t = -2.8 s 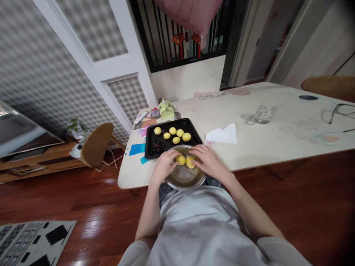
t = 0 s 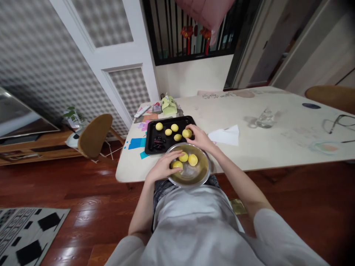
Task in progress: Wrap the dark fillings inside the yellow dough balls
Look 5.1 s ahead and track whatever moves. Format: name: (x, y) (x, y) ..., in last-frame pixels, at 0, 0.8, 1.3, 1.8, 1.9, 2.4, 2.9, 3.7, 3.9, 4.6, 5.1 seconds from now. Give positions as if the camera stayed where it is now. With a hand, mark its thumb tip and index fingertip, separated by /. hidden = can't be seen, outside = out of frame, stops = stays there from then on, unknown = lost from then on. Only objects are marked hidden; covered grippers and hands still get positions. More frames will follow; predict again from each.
yellow dough ball: (187, 133) (188, 165) (187, 165) (192, 167) stops
yellow dough ball: (177, 137) (177, 137) (177, 137) (177, 137) (177, 137) (177, 137) (179, 135) (186, 174) (190, 173) stops
left hand: (182, 169)/(186, 154) (182, 167)/(185, 153) (188, 168)/(187, 155) (188, 169)/(188, 154) (188, 168)/(187, 153) (190, 170)/(189, 153) (181, 169)/(186, 155) (179, 168)/(185, 154) (180, 166)/(185, 155) (186, 171)/(185, 154) (184, 169)/(185, 155)
right hand: (187, 138)/(184, 131) (187, 171)/(181, 162) (188, 171)/(182, 161) (196, 157)/(190, 154) (196, 157)/(189, 155) (191, 144)/(185, 140) (180, 139)/(175, 133) (185, 179)/(181, 170) (190, 172)/(185, 166) (179, 133)/(173, 126) (177, 134)/(173, 125)

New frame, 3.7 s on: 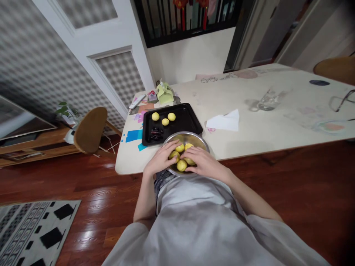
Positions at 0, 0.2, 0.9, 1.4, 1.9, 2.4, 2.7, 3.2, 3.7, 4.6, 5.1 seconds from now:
yellow dough ball: (174, 156) (175, 156) (175, 156) (176, 157) (174, 155) (175, 155) (175, 156) (176, 156) (176, 156) (178, 160) (178, 162)
yellow dough ball: (190, 160) (190, 157) (192, 158) (192, 158) (192, 158) (192, 158) (192, 158) (192, 158) (193, 157) (197, 153) (198, 149)
yellow dough ball: (171, 117) (171, 117) (171, 117) (174, 118) (186, 151) (183, 150) (183, 150) (184, 150) (183, 151) (184, 152) (186, 153)
left hand: (178, 158)/(184, 144) (179, 157)/(184, 144) (185, 161)/(184, 144) (182, 159)/(184, 145) (178, 157)/(182, 141) (178, 157)/(184, 140) (179, 157)/(187, 141) (184, 157)/(188, 143) (185, 157)/(185, 145) stops
right hand: (185, 169)/(180, 160) (189, 161)/(184, 156) (176, 123)/(170, 116) (174, 124)/(170, 114) (185, 159)/(181, 145) (193, 149)/(185, 145) (193, 149)/(185, 147) (192, 145)/(188, 144) (192, 160)/(189, 153) (196, 156)/(193, 149) (196, 151)/(194, 146)

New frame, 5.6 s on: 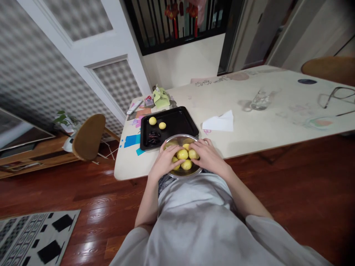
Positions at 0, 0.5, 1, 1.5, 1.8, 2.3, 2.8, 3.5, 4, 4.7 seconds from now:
yellow dough ball: (162, 126) (162, 126) (162, 126) (162, 126) (162, 126) (162, 126) (164, 126) (183, 147) (182, 149) (180, 145)
left hand: (184, 159)/(185, 151) (184, 158)/(185, 148) (183, 158)/(185, 150) (184, 162)/(183, 144) (185, 165)/(187, 151) (183, 156)/(187, 150) (165, 130)/(168, 123) (193, 149)/(195, 142) (189, 152)/(192, 140) (166, 138)/(167, 128)
right hand: (193, 158)/(190, 152) (193, 157)/(186, 151) (188, 163)/(188, 152) (198, 154)/(196, 153) (193, 158)/(188, 150) (192, 154)/(189, 150) (196, 151)/(190, 152) (197, 154)/(194, 159) (195, 152)/(191, 146) (193, 153)/(188, 151)

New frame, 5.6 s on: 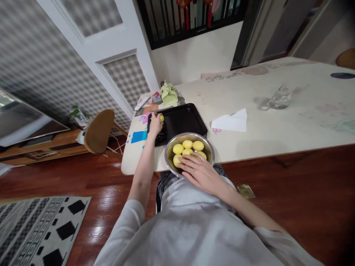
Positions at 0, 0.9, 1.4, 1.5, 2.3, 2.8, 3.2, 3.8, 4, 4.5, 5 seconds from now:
yellow dough ball: (161, 118) (180, 131) (186, 143) (186, 144) (194, 138) stops
dark oblong filling piece: hidden hidden hidden hidden hidden hidden hidden (162, 137) (184, 143) (184, 147) (184, 147)
left hand: (163, 123)/(163, 115) (182, 136)/(183, 125) (188, 148)/(190, 138) (189, 148)/(191, 138) (194, 143)/(198, 130) (155, 139)/(156, 132) (159, 140)/(161, 138) (165, 137)/(167, 136) (181, 144)/(182, 145) (164, 140)/(169, 137) (158, 137)/(162, 133)
right hand: (182, 173)/(174, 166) (200, 155)/(193, 151) (200, 156)/(194, 154) (200, 156)/(194, 154) (207, 150)/(202, 149) (205, 151)/(199, 150) stops

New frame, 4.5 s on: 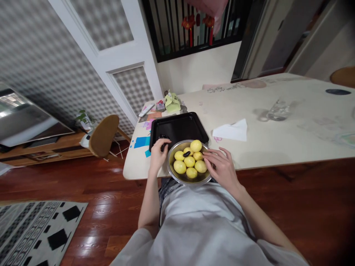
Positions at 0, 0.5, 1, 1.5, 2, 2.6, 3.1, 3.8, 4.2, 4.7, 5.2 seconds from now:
dark oblong filling piece: hidden hidden (185, 146) (193, 155) stops
dark oblong filling piece: hidden hidden hidden hidden hidden (155, 145) (169, 146) (184, 161) stops
left hand: (166, 146)/(171, 144) (160, 143)/(164, 140) (179, 148)/(181, 148) (189, 153)/(193, 154) (155, 143)/(157, 140) (156, 145)/(157, 143) (170, 148)/(173, 147) (183, 160)/(188, 164) (159, 145)/(165, 144) (160, 146)/(167, 146) (164, 143)/(167, 145)

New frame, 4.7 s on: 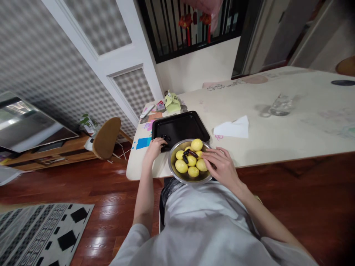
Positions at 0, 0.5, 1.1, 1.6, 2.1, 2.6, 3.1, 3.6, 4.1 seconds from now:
dark oblong filling piece: hidden (164, 145) (189, 164) stops
dark oblong filling piece: hidden hidden hidden hidden hidden (168, 147) (193, 163) stops
left hand: (162, 147)/(168, 146) (164, 143)/(167, 145) (190, 167)/(191, 165) (184, 161)/(186, 158) (165, 146)/(169, 145) (167, 146)/(172, 146) (193, 162)/(196, 164) (195, 165)/(196, 165) (161, 146)/(165, 143)

